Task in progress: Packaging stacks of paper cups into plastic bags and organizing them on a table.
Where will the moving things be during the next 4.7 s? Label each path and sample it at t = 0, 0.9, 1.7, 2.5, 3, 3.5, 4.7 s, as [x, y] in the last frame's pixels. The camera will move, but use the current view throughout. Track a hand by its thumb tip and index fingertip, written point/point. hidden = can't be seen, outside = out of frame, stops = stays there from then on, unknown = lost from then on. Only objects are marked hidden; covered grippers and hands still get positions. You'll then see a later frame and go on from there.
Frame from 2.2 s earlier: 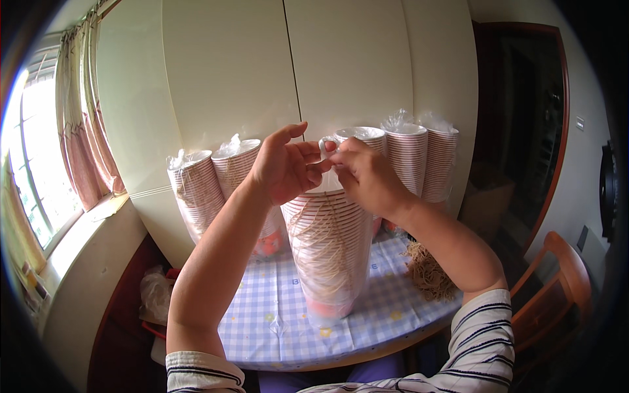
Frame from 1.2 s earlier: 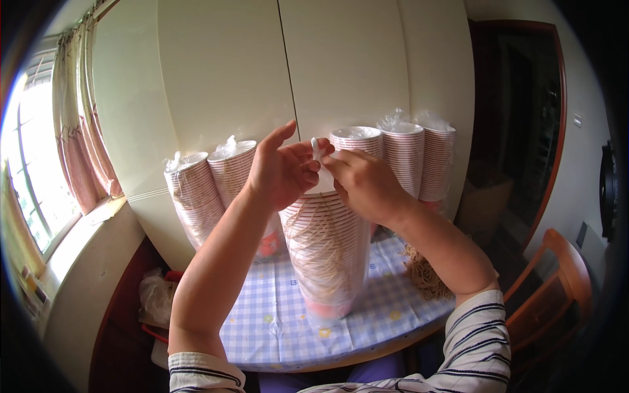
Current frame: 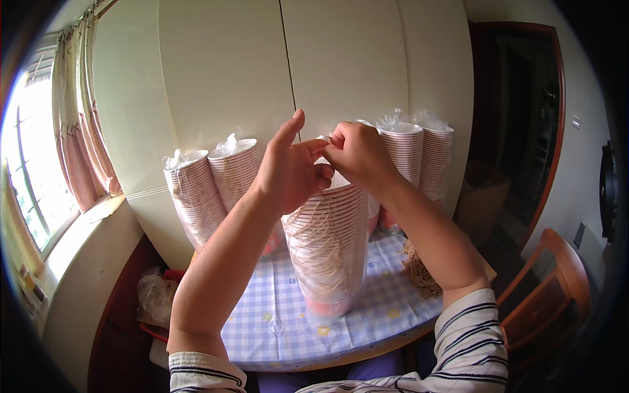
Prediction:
left hand: [295, 109]/[338, 148] [300, 133]/[331, 154] [317, 150]/[307, 146] [313, 143]/[294, 110] [305, 148]/[303, 128] [308, 150]/[305, 145] [302, 149]/[298, 146]
right hand: [326, 147]/[339, 148] [332, 158]/[340, 161] [332, 159]/[335, 153] [305, 151]/[311, 147] [310, 167]/[314, 144] [333, 160]/[330, 157] [305, 159]/[310, 157]

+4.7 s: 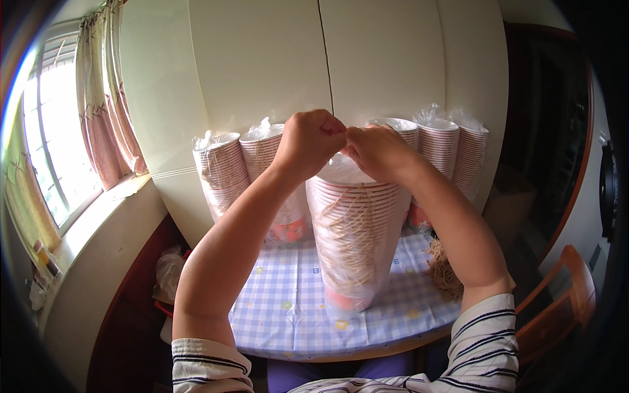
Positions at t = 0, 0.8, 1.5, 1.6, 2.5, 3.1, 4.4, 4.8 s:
bagged stack of paper cups with twine handles: [354, 236] [354, 236] [354, 235] [354, 235] [353, 236] [356, 236] [358, 208] [339, 184]
left hand: [341, 137]/[337, 134] [339, 146]/[346, 139] [358, 154]/[357, 140] [358, 155]/[358, 142] [350, 136]/[345, 134] [351, 149]/[347, 147] [340, 300]/[326, 278] [333, 299]/[329, 286]
right hand: [343, 147]/[348, 146] [376, 147]/[377, 145] [391, 146]/[386, 146] [394, 148]/[388, 147] [347, 149]/[351, 135] [355, 162]/[352, 157] [341, 287]/[373, 262] [327, 245]/[358, 229]

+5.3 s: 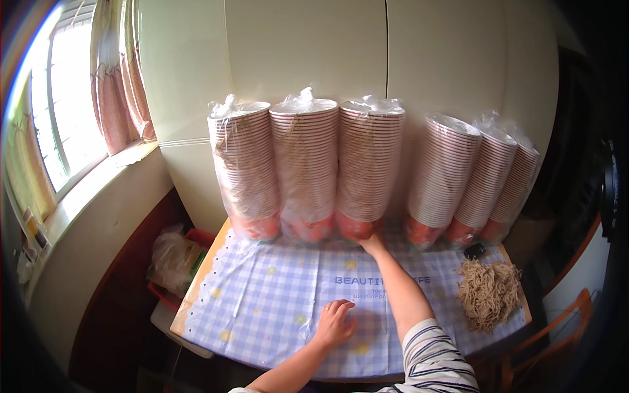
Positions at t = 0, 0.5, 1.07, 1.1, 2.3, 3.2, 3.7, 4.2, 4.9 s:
left hand: [352, 317]/[352, 304] [349, 318]/[349, 304] [352, 316]/[352, 304] [353, 315]/[352, 304] [355, 252]/[333, 237] [259, 373]/[223, 360] [274, 282]/[249, 269] [260, 380]/[252, 381] [295, 328]/[296, 319]
right hand: [350, 238]/[372, 214] [360, 306]/[358, 290] outside outside [376, 338]/[390, 315] unknown

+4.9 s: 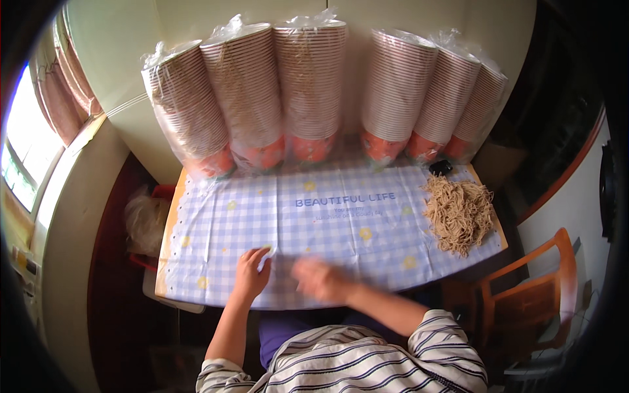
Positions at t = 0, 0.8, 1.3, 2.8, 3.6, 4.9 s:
stack of orange Halloween paper cups: [395, 96] [395, 96] [395, 96] [390, 142] [396, 145] [392, 149]
clear plastic bag: [395, 96] [395, 96] [395, 96] [392, 133] [402, 129] [400, 128]
left hand: [268, 259]/[268, 249] [323, 310]/[328, 287] [311, 243]/[309, 227] [316, 242]/[310, 227] [343, 66]/[336, 48] outside
right hand: [300, 287]/[298, 273] [335, 293]/[324, 289] [400, 137]/[402, 137] [407, 90]/[408, 73] [424, 17]/[416, 17] [388, 55]/[396, 71]

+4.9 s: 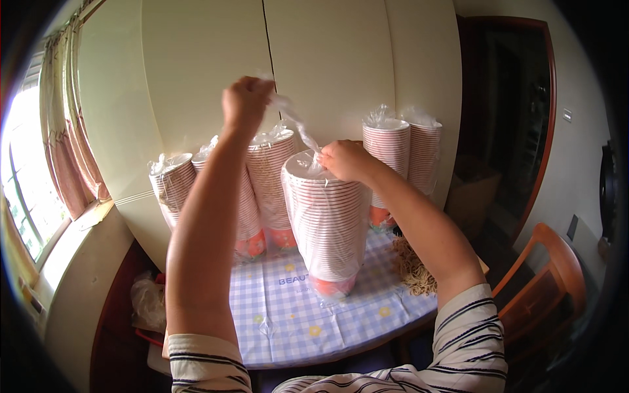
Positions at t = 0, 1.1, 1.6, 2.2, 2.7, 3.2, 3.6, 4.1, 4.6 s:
stack of orange Halloween paper cups: [329, 224] [331, 222] [333, 223] [336, 221] [334, 218] [373, 207] [362, 208] [333, 240] [334, 233]
clear plastic bag: [327, 208] [330, 213] [333, 242] [340, 294] [337, 292] [347, 281] [271, 237] [279, 163] [304, 161]
left hand: [272, 83]/[266, 86] [314, 265]/[304, 247] [280, 217]/[272, 201] [321, 286]/[315, 274] [318, 289]/[302, 273] [327, 273]/[337, 278] [273, 240]/[261, 235] [336, 169]/[325, 160] [353, 176]/[341, 167]
right hand: [316, 158]/[326, 167] [367, 234]/[357, 229] [384, 218]/[382, 207] [363, 277]/[361, 275] [331, 201]/[335, 171] [394, 177]/[406, 166] [449, 211]/[454, 202] [359, 277]/[346, 271] [352, 284]/[347, 296]

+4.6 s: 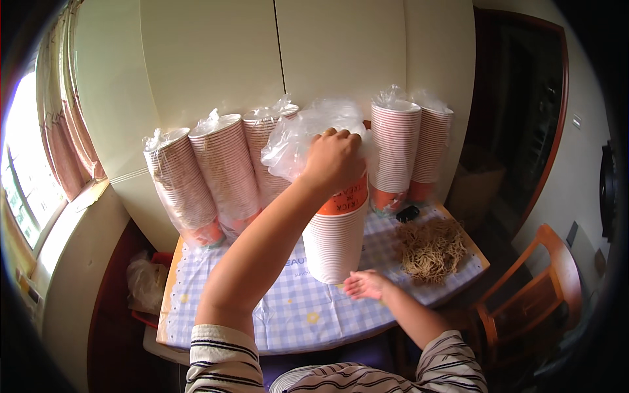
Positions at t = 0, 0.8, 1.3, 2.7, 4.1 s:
stack of orange Halloween paper cups: [336, 216] [330, 205] [330, 205] [334, 203] [245, 220]
clear plastic bag: [310, 138] [347, 91] [378, 176] hidden [335, 210]
left hand: [361, 157]/[348, 147] [308, 76]/[291, 47] [299, 282]/[291, 269] [348, 274]/[304, 252] [240, 269]/[229, 259]
right hand: [351, 270]/[346, 282] [381, 84]/[387, 86] [376, 181]/[375, 187] [348, 193]/[356, 139] [283, 250]/[276, 254]

